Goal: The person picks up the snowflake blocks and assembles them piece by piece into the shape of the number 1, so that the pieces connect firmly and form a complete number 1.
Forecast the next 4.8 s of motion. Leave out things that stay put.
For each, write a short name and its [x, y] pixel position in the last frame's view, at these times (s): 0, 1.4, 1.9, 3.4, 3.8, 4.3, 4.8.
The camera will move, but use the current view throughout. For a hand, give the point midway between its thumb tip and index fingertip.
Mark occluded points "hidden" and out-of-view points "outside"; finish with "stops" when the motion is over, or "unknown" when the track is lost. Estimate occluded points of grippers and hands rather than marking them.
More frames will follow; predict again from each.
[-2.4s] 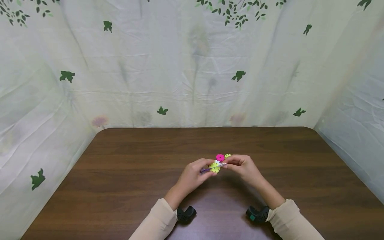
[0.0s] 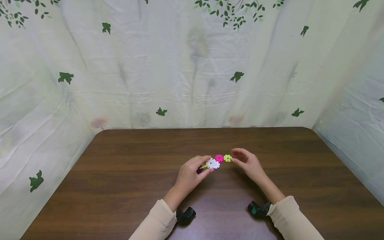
yellow-green snowflake block: [227, 158] [229, 158] [229, 156] [219, 161] stops
right hand: [226, 155] [223, 157] [224, 155] [215, 162] [214, 163] [214, 162] [213, 161]

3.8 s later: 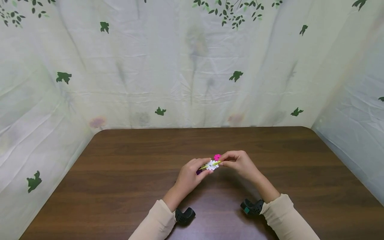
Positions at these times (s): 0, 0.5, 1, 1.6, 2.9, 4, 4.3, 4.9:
white snowflake block: [211, 165] [211, 163] [209, 165] [207, 166] [198, 161] stops
yellow-green snowflake block: [218, 163] [217, 161] [216, 162] [213, 163] [204, 156] stops
left hand: [206, 166] [205, 163] [205, 163] [207, 164] [199, 157] stops

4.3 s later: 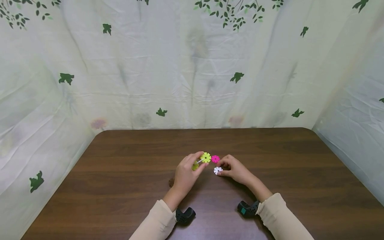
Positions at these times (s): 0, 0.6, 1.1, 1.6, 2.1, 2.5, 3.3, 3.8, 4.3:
multicolored snowflake block chain: [195, 168] [195, 169] [196, 170] [197, 171] [197, 172] [198, 172] [197, 170] [178, 175] [176, 176]
yellow-green snowflake block: [206, 158] [207, 160] [208, 161] [209, 162] [210, 163] [211, 164] [211, 162] [207, 165] [205, 166]
white snowflake block: [218, 171] [222, 163] [223, 157] [219, 159] [218, 161] [218, 162] [218, 160] [214, 163] [212, 164]
left hand: [200, 158] [201, 159] [203, 161] [204, 163] stops
right hand: [211, 169] [216, 161] [218, 156] [215, 160] [213, 162] [213, 163] [212, 161] [210, 161] [208, 162]

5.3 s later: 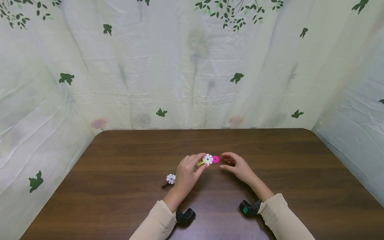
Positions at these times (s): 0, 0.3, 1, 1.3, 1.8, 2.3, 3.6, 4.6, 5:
multicolored snowflake block chain: [173, 178] [171, 177] [169, 176] [169, 176] [169, 176] [169, 176] [172, 177] [191, 173] [195, 171]
yellow-green snowflake block: [201, 163] [199, 161] [196, 160] [196, 160] [197, 160] [197, 161] [200, 163] [206, 156] [210, 155]
white snowflake block: [208, 159] [206, 157] [203, 156] [203, 156] [203, 156] [204, 157] [207, 159] [212, 152] [215, 149]
pink snowflake block: [215, 159] [215, 159] [215, 159] [216, 160] [220, 155] [216, 153] [214, 157] [218, 148] [222, 145]
left hand: [201, 159] [199, 158] [197, 157] [197, 156] [197, 157] [198, 158] [201, 160] [197, 157] [191, 167]
right hand: [215, 160] [214, 160] [209, 159] [210, 160] [215, 154] [212, 154] [209, 156] [210, 148] [213, 146]

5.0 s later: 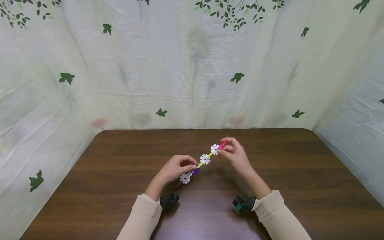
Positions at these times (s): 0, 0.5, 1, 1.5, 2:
multicolored snowflake block chain: [195, 171] [205, 173] [218, 176] [219, 181] [220, 188]
white snowflake block: [205, 159] [211, 158] [218, 160] [217, 165] [217, 173]
yellow-green snowflake block: [210, 155] [214, 152] [218, 152] [216, 159] [216, 166]
white snowflake block: [215, 149] [217, 145] [218, 144] [216, 151] [215, 160]
pink snowflake block: [222, 145] [222, 140] [220, 136] [216, 144] [215, 154]
left hand: [191, 166] [198, 170] [210, 174] [211, 179] [212, 185]
right hand: [213, 146] [216, 143] [215, 143] [212, 149] [211, 158]

